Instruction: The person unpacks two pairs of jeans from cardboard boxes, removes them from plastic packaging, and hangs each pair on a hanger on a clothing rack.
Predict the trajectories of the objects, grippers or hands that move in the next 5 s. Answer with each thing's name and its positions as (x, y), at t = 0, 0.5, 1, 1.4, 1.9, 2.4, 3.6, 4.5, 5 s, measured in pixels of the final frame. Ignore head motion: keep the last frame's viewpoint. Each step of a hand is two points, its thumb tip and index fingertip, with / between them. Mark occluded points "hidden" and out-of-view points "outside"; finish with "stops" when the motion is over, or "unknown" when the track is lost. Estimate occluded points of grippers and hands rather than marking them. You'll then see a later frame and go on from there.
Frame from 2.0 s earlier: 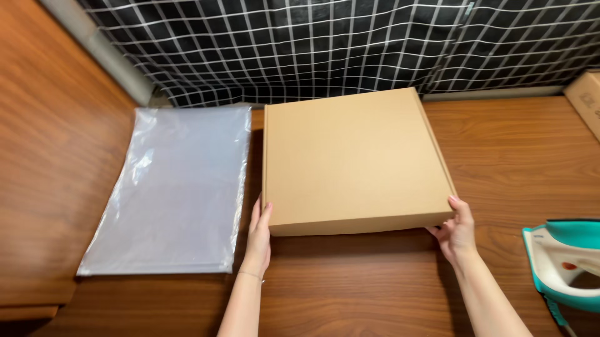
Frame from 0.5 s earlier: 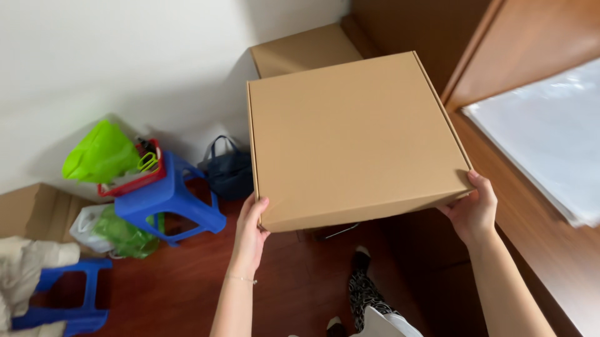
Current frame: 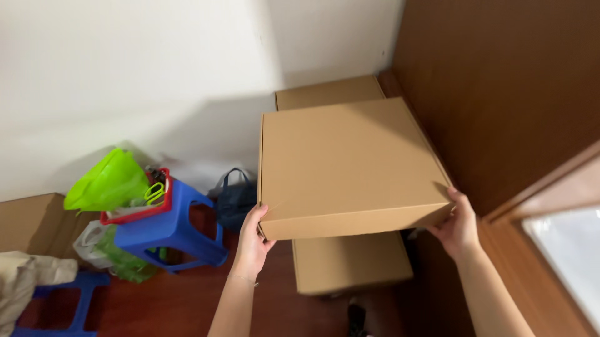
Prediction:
plain brown cardboard box: (347, 166) (343, 123) (338, 101) (341, 107) stops
brown cardboard box with dented lid: (352, 260) (352, 260) (352, 260) (352, 260) (352, 260) (356, 246) (355, 235) outside outside
left hand: (264, 205)/(261, 202) (285, 145)/(274, 157) (283, 136)/(272, 151) (305, 179)/(289, 185) (296, 241)/(288, 247) (297, 248)/(306, 257) (266, 254)/(279, 269) outside outside
right hand: (451, 188)/(436, 194) (416, 132)/(419, 149) (404, 130)/(416, 128) (389, 191)/(388, 192) (401, 251)/(416, 256) (404, 242)/(407, 260) (413, 261)/(427, 262) outside outside

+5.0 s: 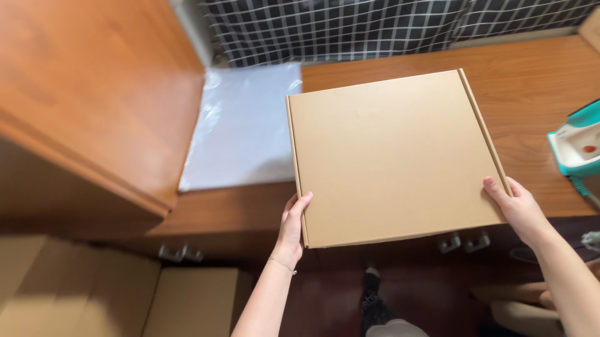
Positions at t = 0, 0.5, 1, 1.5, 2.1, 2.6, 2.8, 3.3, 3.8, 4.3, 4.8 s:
brown cardboard box with dented lid: (392, 157) (423, 111) (402, 90) (399, 87) (410, 89) (423, 39) outside (391, 18) (396, 40) (396, 50) (396, 50)
clear plastic zip bag: hidden hidden hidden hidden hidden (402, 83) (402, 83) (402, 83) (402, 83) (407, 101) (414, 100)
folded light blue jeans: hidden hidden hidden hidden hidden (392, 85) (392, 85) (392, 85) (392, 85) (397, 100) (404, 98)
left hand: (306, 196)/(307, 193) (349, 141)/(345, 136) (322, 118)/(328, 119) (325, 120)/(325, 120) (329, 103)/(335, 108) (321, 23)/(326, 16) outside (313, 9)/(311, 21) (314, 31)/(311, 53) (372, 109)/(347, 102) (377, 98)/(352, 103)
right hand: (484, 181)/(480, 184) (495, 134)/(497, 137) (475, 127)/(480, 132) (473, 117)/(477, 121) (513, 100)/(508, 102) outside outside outside outside (441, 90)/(449, 86) (438, 87)/(443, 91)

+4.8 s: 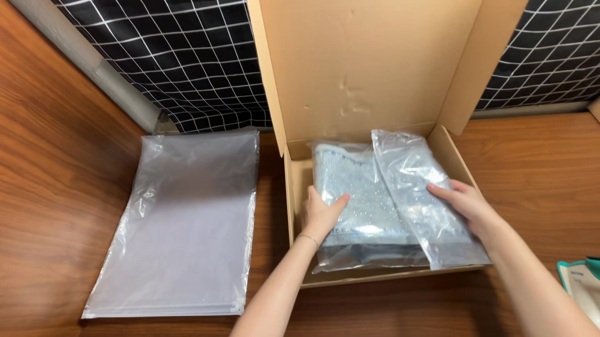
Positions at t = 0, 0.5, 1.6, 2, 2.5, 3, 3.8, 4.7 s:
clear plastic zip bag: (392, 206) (350, 227) (195, 187) (193, 182) (183, 191) (183, 215) (177, 218) (180, 225)
folded light blue jeans: (380, 201) (331, 216) (194, 174) (195, 172) (197, 176) stops
left hand: (346, 199)/(318, 194) (276, 218)/(262, 193) (213, 140)/(208, 123) (218, 141)/(217, 128) (209, 202)/(202, 188) (191, 260)/(188, 254) (226, 312)/(230, 314) (202, 289)/(209, 293)
right hand: (422, 189)/(429, 187) (418, 193)/(407, 198) (179, 235)/(180, 236) (179, 219)/(184, 229) (179, 236)/(186, 239) (257, 244)/(245, 258) (246, 290)/(255, 309) (251, 295)/(255, 303)

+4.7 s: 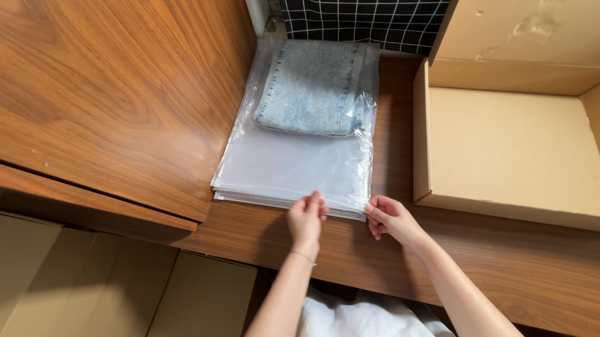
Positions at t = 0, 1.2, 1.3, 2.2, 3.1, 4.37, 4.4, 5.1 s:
clear plastic zip bag: (305, 129) (301, 129) (302, 129) (301, 127) (298, 115) (319, 132) (318, 129) (324, 114)
folded light blue jeans: (312, 90) (312, 90) (312, 90) (312, 90) (315, 89) (309, 145) (309, 148) (299, 174)
left hand: (315, 195)/(319, 200) (232, 180)/(238, 187) (219, 179)/(226, 184) (265, 183)/(268, 195) (304, 110)/(305, 137) (298, 175)/(290, 193) (297, 183)/(292, 194) (286, 207)/(278, 206)
right hand: (363, 208)/(366, 216) (369, 209)/(372, 216) (369, 209)/(371, 216) (312, 192)/(312, 186) (306, 173)/(308, 176) (332, 62)/(339, 60) (331, 62)/(339, 60) (309, 98)/(311, 96)

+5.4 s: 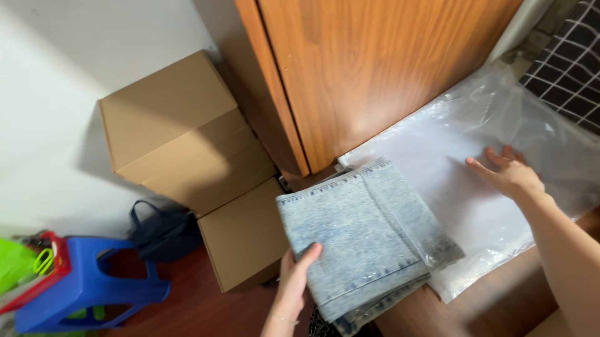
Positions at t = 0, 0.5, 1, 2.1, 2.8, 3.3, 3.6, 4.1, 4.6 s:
clear plastic zip bag: (478, 173) (456, 171) (476, 163) (476, 163) (476, 163) (458, 154) (451, 163) (440, 166) (435, 162)
folded light blue jeans: (364, 242) (272, 264) (333, 233) (475, 185) (477, 170) (471, 169) stops
left hand: (318, 248)/(313, 239) (229, 264)/(238, 246) (245, 235)/(265, 211) (441, 139)/(427, 135) (403, 149)/(397, 136) (344, 173)/(345, 171) (338, 176)/(337, 169) (342, 174)/(342, 158) (357, 141)/(359, 159)
right hand: (467, 161)/(485, 153) (453, 168)/(469, 138) (410, 198)/(420, 169) (509, 204)/(529, 225) (521, 208)/(553, 228) (424, 241)/(479, 232) (436, 251)/(458, 232) (348, 198)/(352, 190) (351, 165)/(348, 167)

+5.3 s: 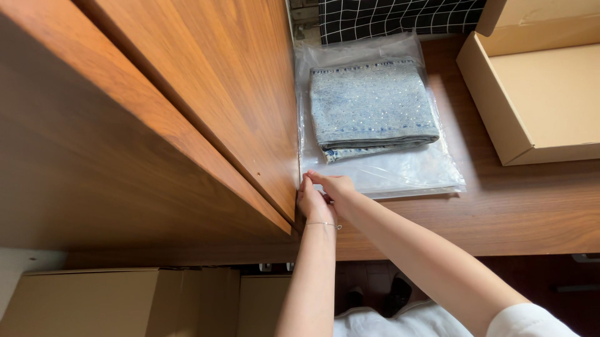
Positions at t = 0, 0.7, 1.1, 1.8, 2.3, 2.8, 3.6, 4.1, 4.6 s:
clear plastic zip bag: (373, 120) (374, 124) (376, 126) (383, 113) (383, 113) (383, 113) (383, 113) (383, 113) hidden
folded light blue jeans: (372, 106) (372, 106) (372, 106) (372, 106) (370, 112) (382, 104) outside outside hidden
left hand: (304, 174)/(308, 179) (295, 182)/(298, 190) (294, 185)/(293, 195) (326, 158)/(320, 167) (329, 131)/(303, 135) (348, 93)/(327, 111) (573, 142)/(537, 152) outside unknown
right hand: (308, 169)/(314, 176) (345, 175)/(352, 183) (412, 170)/(426, 182) (457, 171)/(462, 181) (411, 119)/(427, 114) (413, 110)/(415, 111) outside outside unknown

